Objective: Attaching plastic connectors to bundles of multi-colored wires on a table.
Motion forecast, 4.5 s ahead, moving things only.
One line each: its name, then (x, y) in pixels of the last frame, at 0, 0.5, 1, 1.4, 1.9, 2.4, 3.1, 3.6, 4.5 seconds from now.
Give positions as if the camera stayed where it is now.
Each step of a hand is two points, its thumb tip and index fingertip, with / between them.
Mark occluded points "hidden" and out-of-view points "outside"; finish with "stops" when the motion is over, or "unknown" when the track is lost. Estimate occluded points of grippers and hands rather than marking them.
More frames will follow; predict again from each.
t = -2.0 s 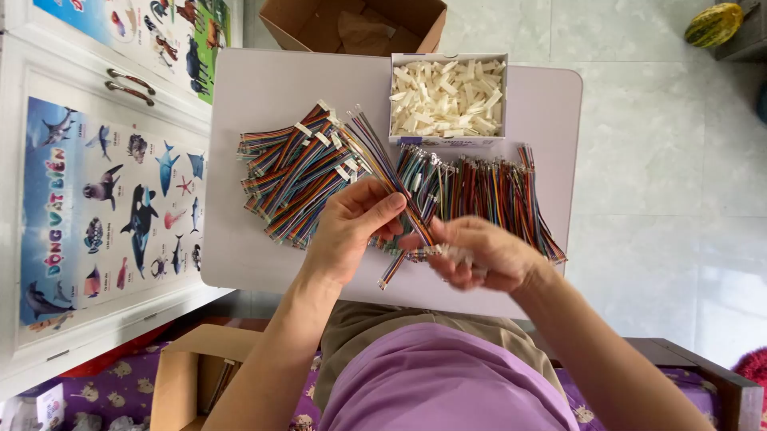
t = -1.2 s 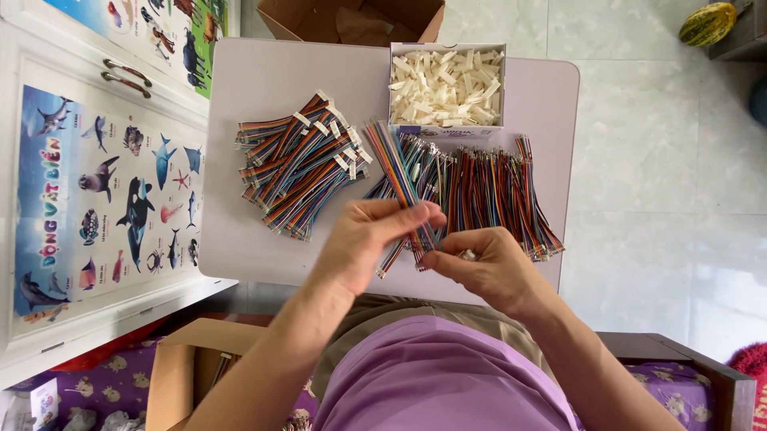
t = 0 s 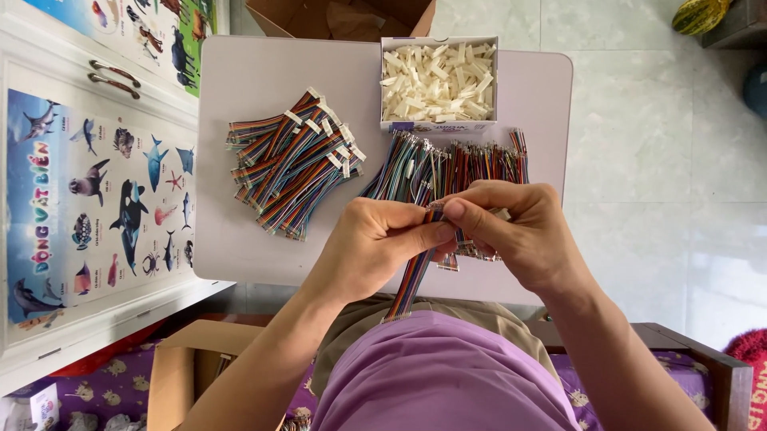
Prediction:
rainbow ribbon cable: (417, 265) (418, 268) (416, 277) (410, 228) (410, 264) (404, 261) (385, 273) (385, 269) (409, 239)
handful of white plastic connectors: (499, 219) (493, 225) (487, 231) (483, 235) (481, 237) (478, 231) (496, 248) (495, 245) (481, 234)
left hand: (446, 231)/(454, 231) (445, 233)/(456, 233) (448, 236)/(457, 244) (427, 217)/(436, 221) (436, 239)/(447, 244) (431, 252)/(440, 256) (431, 251)/(435, 265) (432, 254)/(434, 265) (435, 247)/(433, 263)
right hand: (456, 203)/(444, 212) (460, 201)/(447, 210) (442, 217)/(432, 219) (475, 182)/(441, 200) (476, 192)/(449, 203) (451, 232)/(437, 231) (467, 241)/(448, 234) (463, 241)/(447, 234) (440, 244)/(435, 243)

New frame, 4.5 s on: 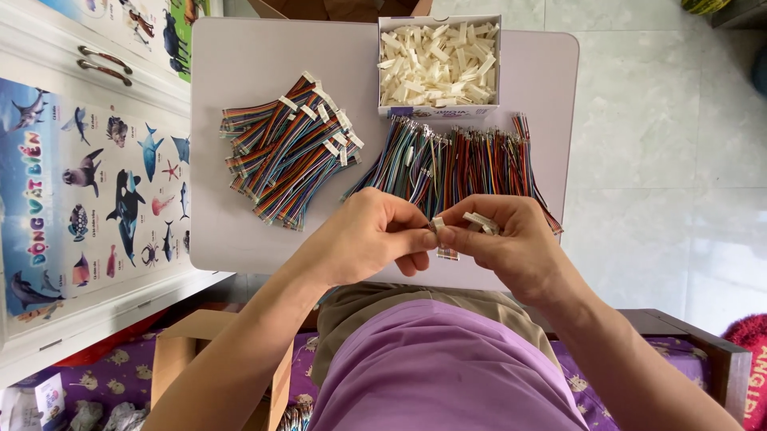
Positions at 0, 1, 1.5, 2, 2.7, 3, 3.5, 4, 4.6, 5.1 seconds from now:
rainbow ribbon cable: (407, 231) (396, 229) (403, 229) (392, 230) (265, 138) stops
rainbow ribbon cable: hidden hidden hidden hidden (407, 228) (431, 173) (408, 207) (432, 258) (413, 264) (405, 270)
handful of white plastic connectors: (482, 225) (484, 216) (481, 225) (470, 228) hidden hidden hidden (510, 233) (498, 239) (489, 243)
left hand: (434, 239)/(433, 254) (428, 236)/(417, 245) (427, 229)/(420, 245) (416, 222)/(413, 229) (385, 245)/(385, 265) (405, 228)/(411, 229) (400, 180)/(416, 179) (452, 223)/(467, 219) (449, 219)/(466, 226) (441, 242)/(453, 247)
right hand: (440, 236)/(435, 235) (448, 226)/(441, 222) (446, 225)/(439, 226) (436, 221)/(430, 224) (420, 260)/(408, 284) (420, 246)/(423, 268) (425, 274)/(423, 288) (476, 186)/(458, 213) (464, 187)/(451, 203) (472, 197)/(455, 204)

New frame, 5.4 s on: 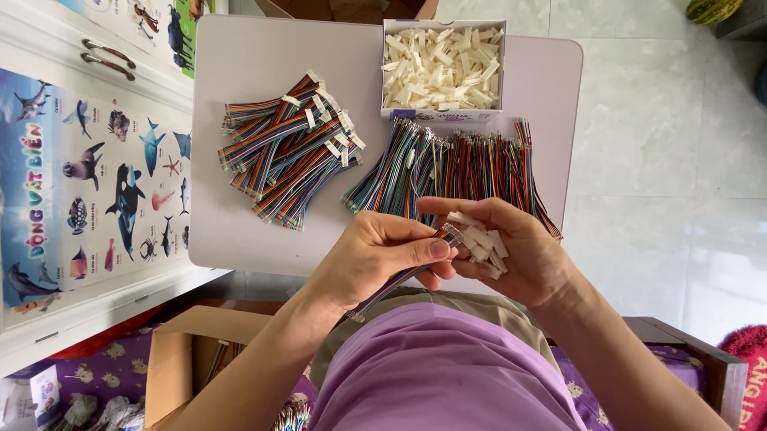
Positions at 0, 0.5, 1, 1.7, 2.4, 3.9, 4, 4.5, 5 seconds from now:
rainbow ribbon cable: (403, 273) (389, 278) (381, 273) (376, 273) (376, 275) (401, 244) (403, 237) (399, 236) (393, 230)
handful of white plastic connectors: (481, 243) (499, 254) (507, 257) (507, 262) (503, 264) (479, 237) (485, 233) (483, 233) (475, 229)
left hand: (440, 247)/(451, 254) (436, 252)/(442, 262) (436, 254)/(435, 265) (431, 254)/(433, 266) (433, 255)/(435, 265) (423, 259)/(421, 266) (426, 249)/(423, 262) (431, 242)/(419, 262) (424, 234)/(408, 242)
right hand: (470, 205)/(422, 206) (464, 234)/(449, 229) (464, 234)/(450, 229) (462, 241)/(447, 233) (460, 241)/(446, 233) (435, 248)/(434, 245) (439, 242)/(435, 236) (442, 236)/(437, 228) (440, 221)/(433, 215)

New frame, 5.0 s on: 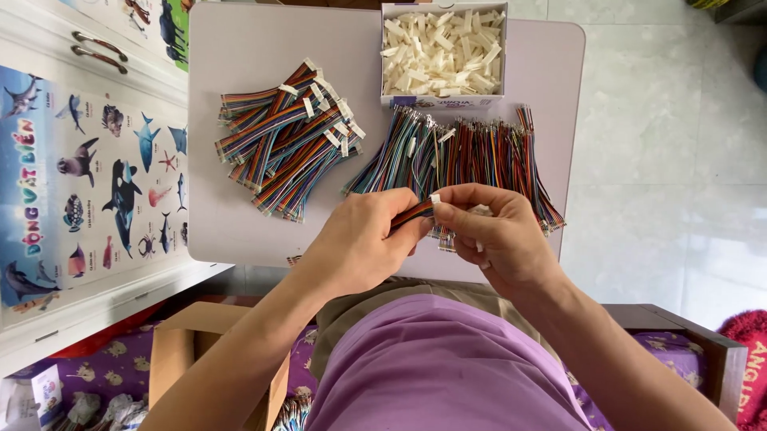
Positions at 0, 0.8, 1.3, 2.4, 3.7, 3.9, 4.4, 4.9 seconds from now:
rainbow ribbon cable: (398, 219) (311, 157) stops
rainbow ribbon cable: hidden hidden (425, 188) (452, 183) (411, 269) (411, 267) (406, 261) (400, 265)
handful of white plastic connectors: (479, 218) (490, 244) (495, 258) hidden (498, 222) (495, 220) (493, 241) (505, 240)
left hand: (428, 224)/(412, 232) (438, 236)/(446, 221) (426, 209)/(430, 198) (456, 241)/(467, 229) (456, 217)/(469, 221) (456, 212)/(474, 218) (443, 227)/(457, 230) (442, 234)/(456, 235)
right hand: (444, 210)/(437, 204) (490, 200)/(478, 222) (474, 216)/(466, 235) (454, 257)/(455, 276) (469, 192)/(450, 199) (467, 192)/(457, 194) (475, 201)/(461, 198) (470, 219)/(453, 226)

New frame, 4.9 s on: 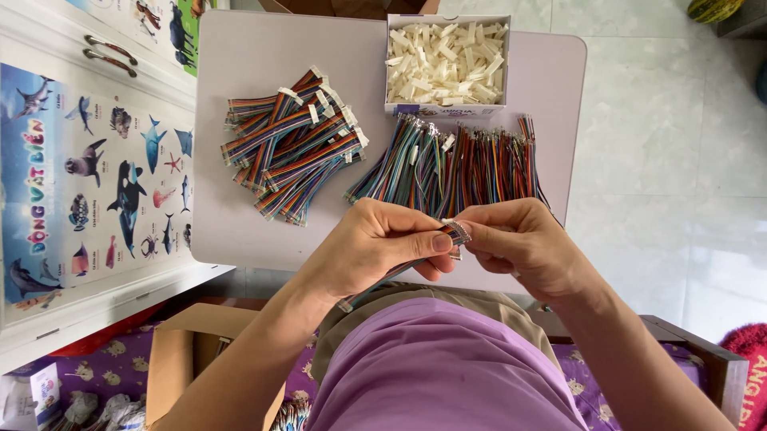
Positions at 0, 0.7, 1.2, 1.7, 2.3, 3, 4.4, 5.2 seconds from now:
rainbow ribbon cable: (399, 268) (396, 265) (388, 265) (379, 267) (383, 269) (405, 249) (303, 160) (303, 160)
rainbow ribbon cable: hidden hidden hidden hidden hidden hidden (477, 198) (445, 172)
handful of white plastic connectors: (503, 246) (520, 246) (525, 263) (512, 233) (507, 233) (477, 249) hidden hidden
left hand: (441, 238)/(455, 239) (450, 249)/(445, 266) (448, 249)/(444, 263) (444, 251)/(440, 261) (446, 251)/(443, 260) (424, 258)/(419, 268) (453, 243)/(439, 228) (450, 228)/(463, 223)
right hand: (469, 225)/(453, 231) (480, 238)/(456, 226) (480, 238)/(457, 227) (472, 237)/(454, 222) (466, 246)/(453, 237) (444, 256)/(437, 251) (465, 220)/(453, 247) (454, 236)/(440, 243)

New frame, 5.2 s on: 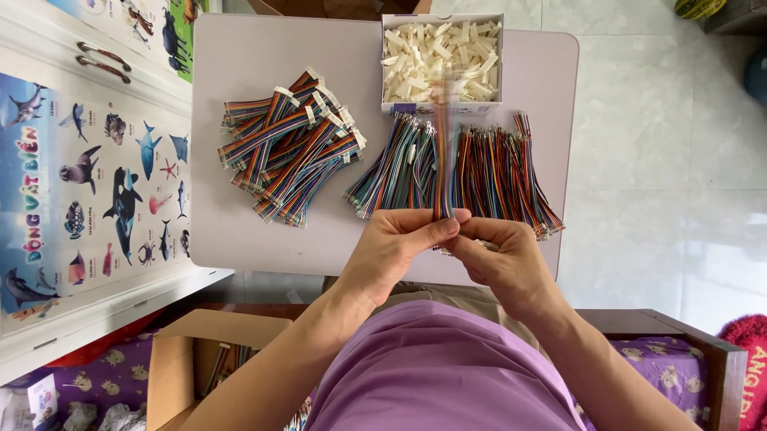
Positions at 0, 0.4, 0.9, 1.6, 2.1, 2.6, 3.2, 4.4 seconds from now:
rainbow ribbon cable: (445, 168) (416, 197) (428, 267) (428, 261) (417, 262) (411, 248) (394, 266) (382, 268)
handful of white plastic connectors: hidden hidden (520, 243) (515, 238) (506, 236) (497, 234) (482, 242) (512, 258)
left hand: (450, 223)/(464, 218) (412, 143)/(432, 139) (460, 230)/(472, 230) (458, 228)/(468, 227) (451, 211)/(466, 222) (443, 214)/(457, 215) (430, 235)/(441, 242) (439, 252)/(438, 267)
right hand: (455, 232)/(441, 239) (442, 266)/(432, 265) (485, 182)/(462, 207) (487, 178)/(485, 220) (470, 190)/(451, 195) (496, 202)/(444, 185) (460, 211)/(433, 203) (474, 238)/(458, 237)

